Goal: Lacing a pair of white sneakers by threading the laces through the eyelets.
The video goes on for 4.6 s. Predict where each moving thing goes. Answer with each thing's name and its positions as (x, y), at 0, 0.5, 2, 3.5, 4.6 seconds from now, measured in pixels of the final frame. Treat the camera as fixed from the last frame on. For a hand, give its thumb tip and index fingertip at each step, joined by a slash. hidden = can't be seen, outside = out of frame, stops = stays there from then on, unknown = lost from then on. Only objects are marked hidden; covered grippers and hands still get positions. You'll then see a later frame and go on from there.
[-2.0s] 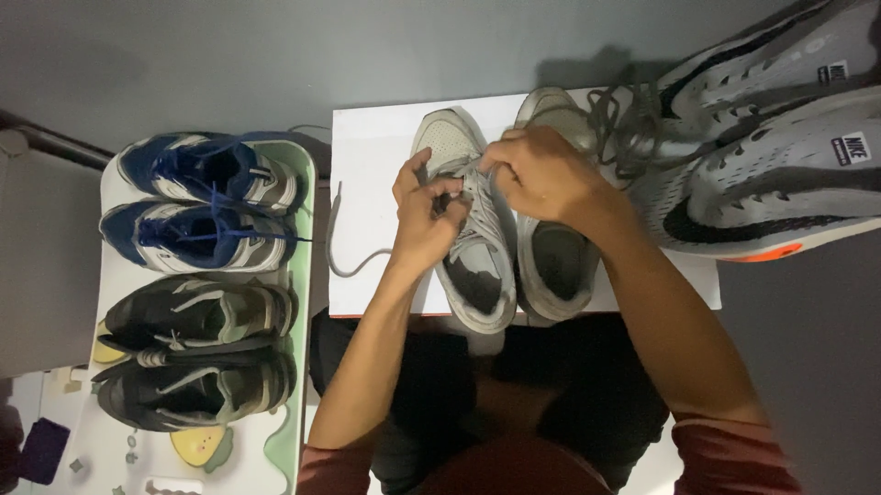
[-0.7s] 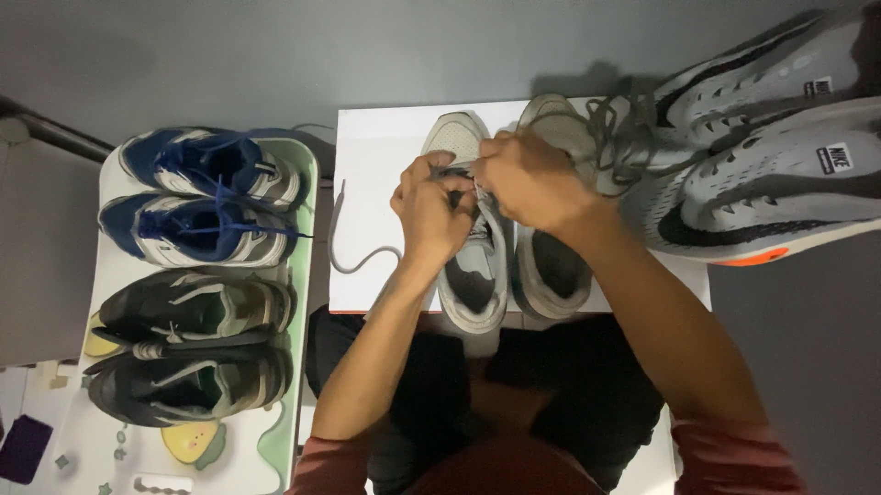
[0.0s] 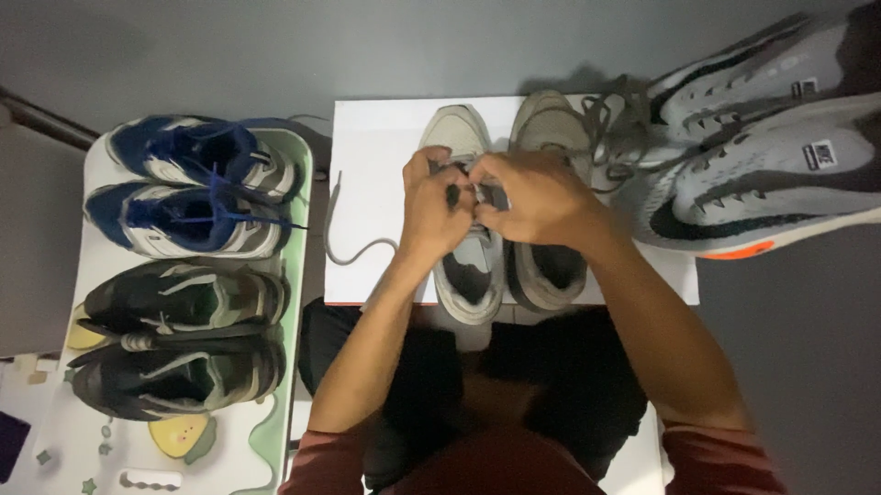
light gray shoelace: (465, 172) (450, 175) (466, 174) (440, 171) (442, 102)
left hand: (468, 192)/(467, 195) (442, 198)/(444, 212) (482, 192)/(480, 178) (367, 180)/(369, 160) (262, 235)/(275, 253)
right hand: (478, 205)/(480, 178) (473, 196)/(472, 198) (459, 183)/(488, 177) (545, 248)/(555, 259) (578, 15)/(592, 37)

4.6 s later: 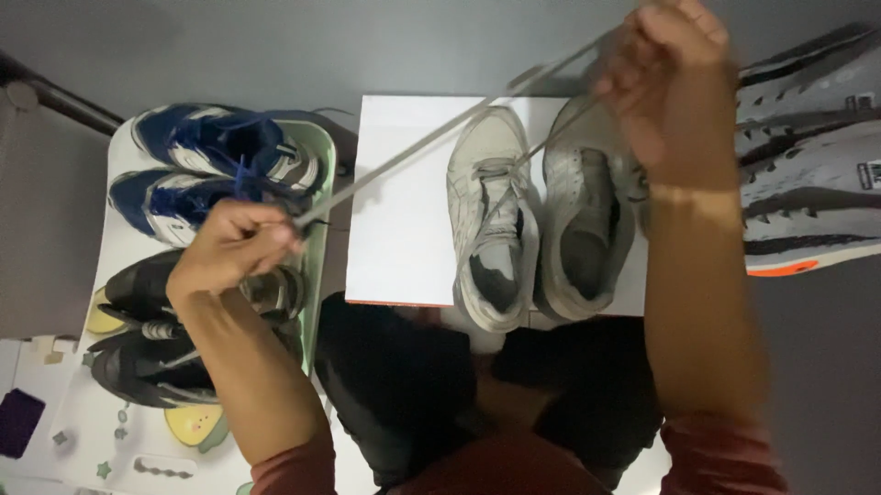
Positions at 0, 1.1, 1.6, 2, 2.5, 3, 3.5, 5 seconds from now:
light gray shoelace: (485, 104) (426, 155) (423, 158) (424, 163) (433, 165) (440, 165) (440, 158) (533, 196)
left hand: (291, 233)/(302, 252) (429, 153)/(437, 162) (430, 178)/(438, 163) (453, 180)/(453, 170) (470, 186)/(466, 177) (475, 187)/(465, 190) (475, 211)/(434, 159) (477, 213)/(448, 184)
right hand: (637, 18)/(651, 42) (486, 220)/(494, 215) (472, 195)/(482, 184) (474, 196)/(479, 189) (480, 195)/(481, 187) (488, 195)/(480, 188) (502, 188)/(492, 186) (722, 218)/(733, 160)

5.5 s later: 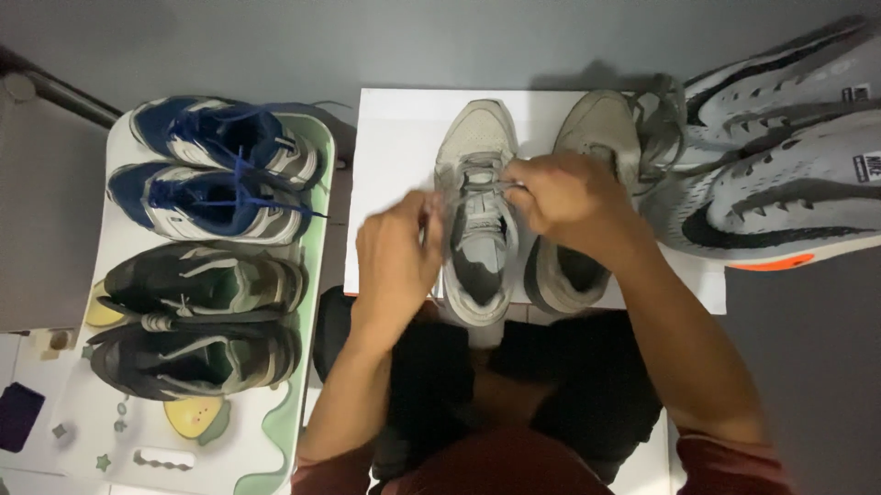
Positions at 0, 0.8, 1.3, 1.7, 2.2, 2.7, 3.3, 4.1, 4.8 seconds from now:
light gray shoelace: (493, 182) (520, 179) (495, 176) (491, 167) (489, 164) (489, 168) (484, 169) (469, 182) (464, 207)
left hand: (435, 215)/(439, 216) (486, 213)/(458, 170) (464, 216)/(456, 187) (484, 201)/(484, 196) (494, 202)/(494, 196) (494, 200)/(495, 194) (486, 200)/(483, 206) (438, 194)/(436, 213) (469, 219)/(445, 227)
right hand: (503, 191)/(513, 190) (589, 188)/(580, 208) (516, 178)/(529, 194) (516, 178)/(522, 184) (508, 176)/(518, 181) (506, 186)/(503, 169) (518, 206)/(498, 187) (487, 223)/(494, 190) (492, 234)/(492, 195)

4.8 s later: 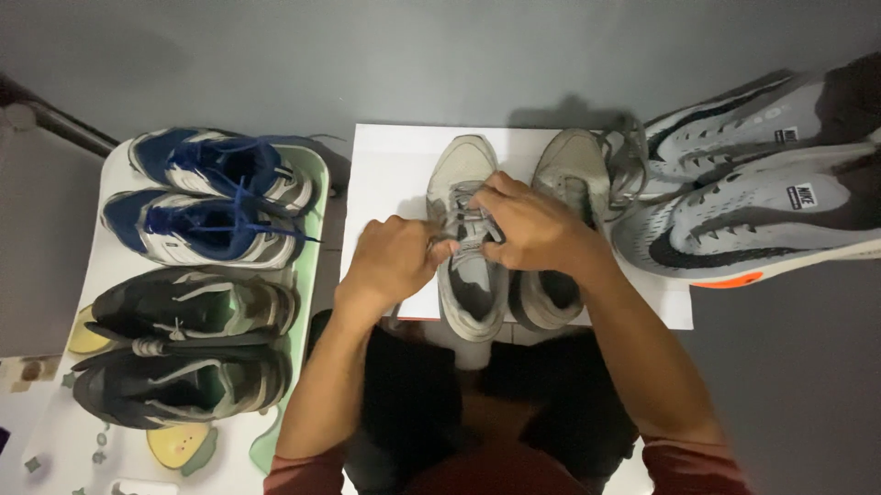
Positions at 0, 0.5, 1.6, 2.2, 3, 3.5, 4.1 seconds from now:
light gray shoelace: (454, 230) (440, 233) (440, 237) (440, 237) (426, 230) (429, 197) (427, 193)
left hand: (459, 240)/(437, 248) (376, 184)/(386, 223) (435, 268)/(395, 294) (479, 314)/(468, 311) (421, 241)/(420, 202) (321, 220)/(328, 223) (403, 171)/(415, 154)
right hand: (480, 254)/(479, 219) (476, 264)/(481, 214) (473, 259)/(478, 213) (467, 265)/(458, 254) (442, 244)/(423, 220) (496, 153)/(501, 140) (449, 203)/(446, 192)

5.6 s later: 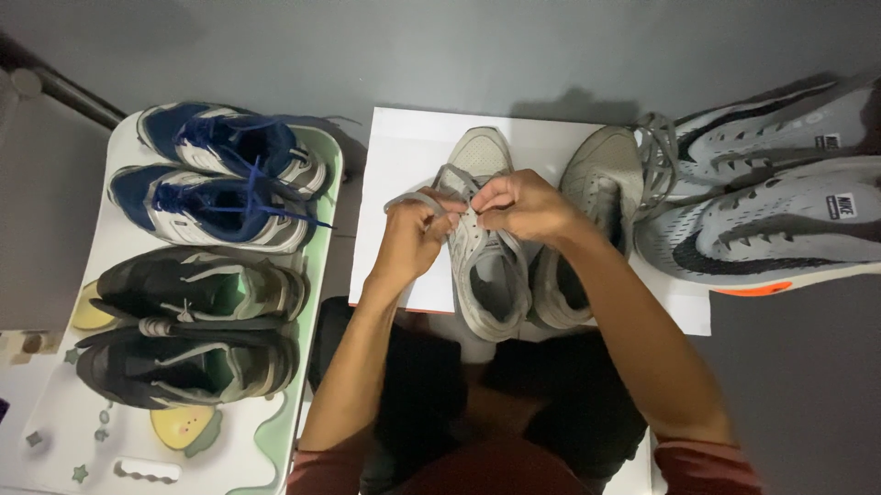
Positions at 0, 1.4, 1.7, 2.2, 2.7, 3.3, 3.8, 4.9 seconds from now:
light gray shoelace: (443, 199) (447, 200) (451, 189) (482, 196) (483, 201) (522, 208) (529, 206) (534, 197)
left hand: (461, 213)/(465, 214) (487, 232)/(463, 217) (469, 237)/(454, 194) (471, 239)/(437, 175) (470, 242)/(436, 172) (464, 241)/(472, 190) (508, 251)/(497, 242) (473, 187)/(463, 216)
right hand: (483, 223)/(474, 212) (482, 216)/(475, 196) (499, 215)/(476, 199) (553, 179)/(564, 184) (512, 215)/(525, 216) (573, 163)/(592, 181) (600, 184)/(596, 134) (802, 179)/(768, 170)

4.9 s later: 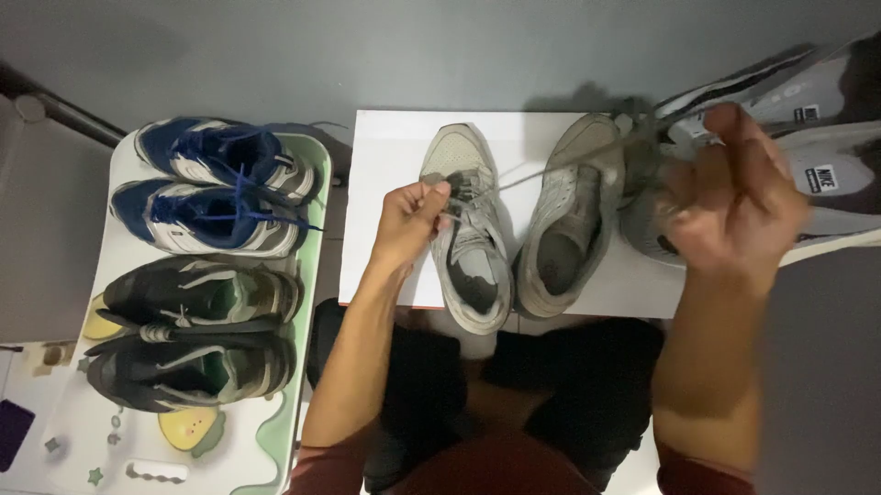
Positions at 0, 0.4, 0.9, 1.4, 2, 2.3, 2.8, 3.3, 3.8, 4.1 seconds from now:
light gray shoelace: (498, 188) (474, 202) (464, 204) (483, 195) (474, 197) (471, 200) (469, 199) (468, 200) (464, 212) (459, 213)
left hand: (447, 183)/(439, 213) (415, 174)/(412, 159) (340, 213)/(348, 196) (485, 232)/(464, 230) (475, 233)/(476, 221) (478, 232)/(477, 224) (476, 225)/(481, 222) (472, 230)/(470, 234) (441, 228)/(444, 247) (448, 222)/(452, 250)
right hand: (748, 153)/(712, 146) (558, 191)/(551, 154) (523, 203)/(515, 198) (513, 208)/(538, 157) (494, 202)/(506, 214) (489, 207)/(505, 218) (493, 209)/(500, 220) (491, 249)/(486, 214) (498, 250)/(492, 208) (493, 252)/(481, 218)

